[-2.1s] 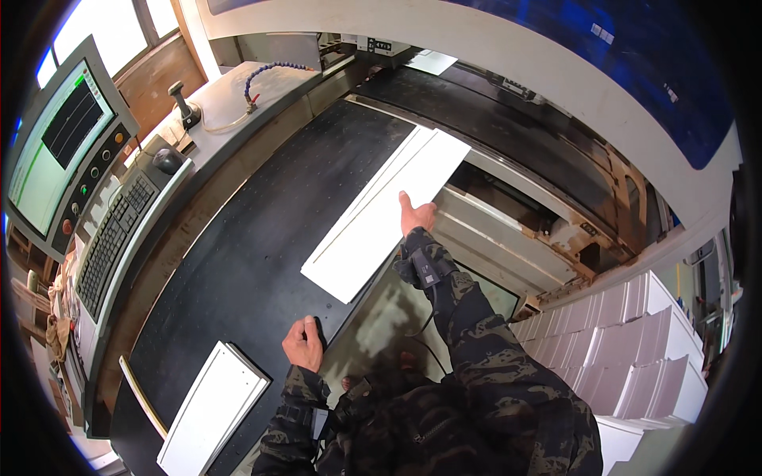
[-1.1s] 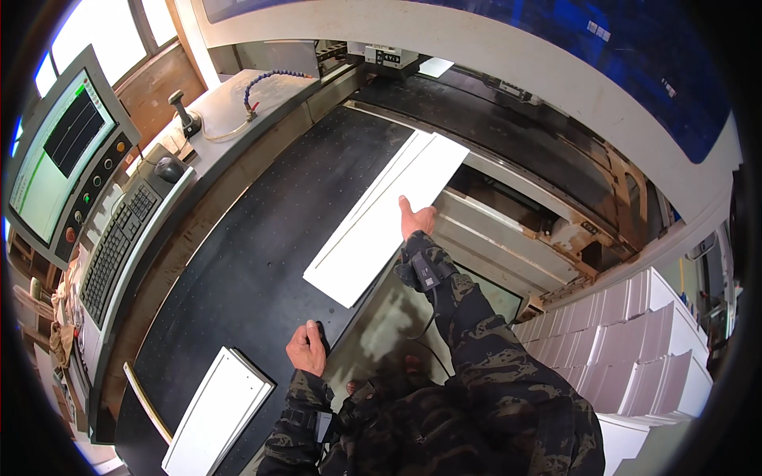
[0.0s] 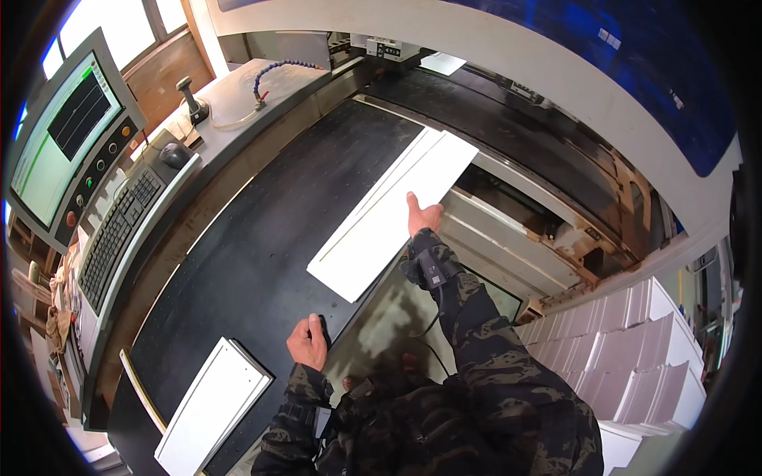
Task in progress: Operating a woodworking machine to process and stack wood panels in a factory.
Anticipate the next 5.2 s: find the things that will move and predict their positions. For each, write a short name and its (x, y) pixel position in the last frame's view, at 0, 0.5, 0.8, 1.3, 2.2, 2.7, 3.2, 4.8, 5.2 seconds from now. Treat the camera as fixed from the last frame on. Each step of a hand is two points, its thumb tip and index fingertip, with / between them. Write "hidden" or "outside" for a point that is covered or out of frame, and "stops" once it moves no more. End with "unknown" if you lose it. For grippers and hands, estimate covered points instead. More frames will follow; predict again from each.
white grooved panel: (395, 215) (395, 217) (394, 216) (393, 216) (395, 217) (401, 217) (402, 211) (404, 200) (348, 144)
white grooved panel with drilled holes: hidden hidden hidden hidden (384, 80) (278, 160) (304, 136) (211, 374) (211, 374)
left hand: (313, 317)/(316, 326) (314, 318)/(314, 329) (314, 317)/(314, 330) (315, 317)/(315, 327) (281, 306)/(265, 289) (263, 231)/(240, 216) (282, 183)/(256, 171) (172, 387)/(148, 352) (339, 212)/(331, 195)
right hand: (410, 194)/(434, 210) (409, 194)/(438, 209) (408, 194)/(441, 209) (409, 194)/(434, 210) (410, 195)/(432, 209) (415, 193)/(429, 200) (412, 198)/(419, 193) (433, 170)/(430, 173) (369, 126)/(369, 131)

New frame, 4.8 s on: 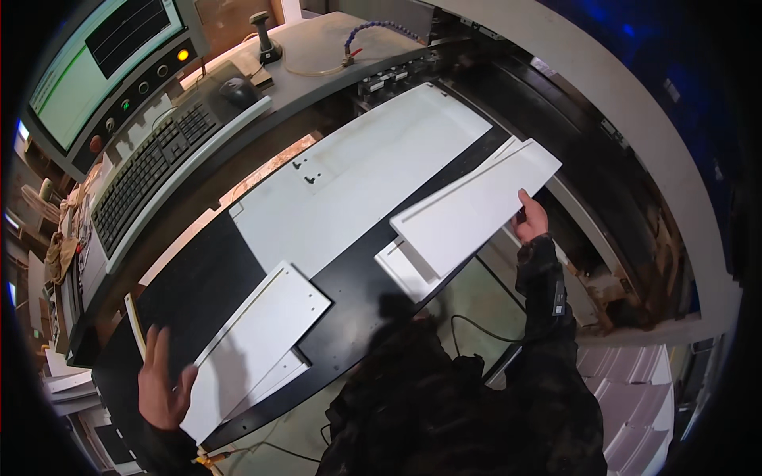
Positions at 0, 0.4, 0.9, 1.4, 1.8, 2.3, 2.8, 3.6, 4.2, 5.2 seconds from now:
white grooved panel: (479, 206) (446, 121) (428, 94) (419, 96) (416, 97) (396, 113) (399, 117) (457, 114) stops
white grooved panel with drilled holes: (252, 345) (252, 345) (252, 345) (252, 345) (252, 345) (252, 345) (252, 345) (206, 402) (187, 421) (206, 388)
yellow air blow gun: (205, 459) (205, 459) (205, 459) (205, 459) (205, 459) (205, 459) (205, 459) (199, 473) (182, 475) (191, 446)
left hand: (198, 373)/(173, 331) (420, 204)/(413, 183) (435, 156)/(430, 140) (437, 155)/(429, 144) (438, 154)/(429, 141) (437, 152)/(423, 136) (393, 286)/(369, 285) (201, 469)/(200, 469) (180, 466)/(186, 461) (221, 434)/(206, 424)
right hand: (523, 189)/(518, 190) (467, 121)/(463, 125) (428, 104)/(428, 112) (419, 104)/(424, 110) (420, 104)/(424, 111) (418, 106)/(422, 120) (374, 138)/(384, 147) (266, 331)/(301, 335) (239, 323)/(256, 318) (198, 459)/(196, 433)

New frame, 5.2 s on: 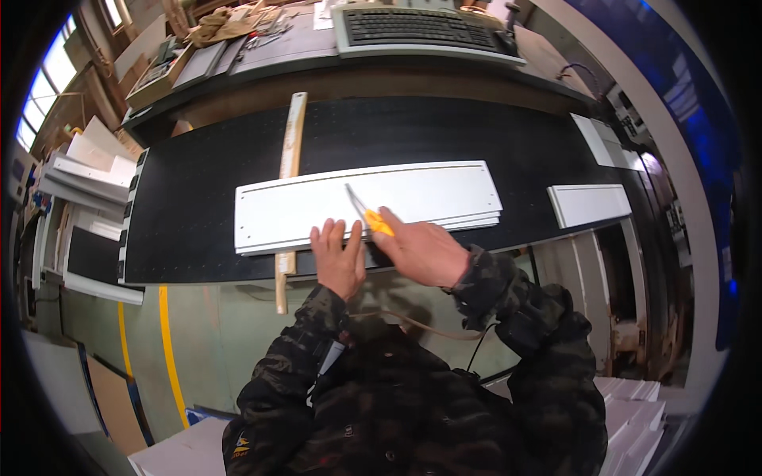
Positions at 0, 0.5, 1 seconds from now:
yellow air blow gun: (376, 221) (522, 198) (533, 242)
right hand: (378, 239)/(385, 214) (524, 203)/(519, 203) (534, 253)/(533, 240)

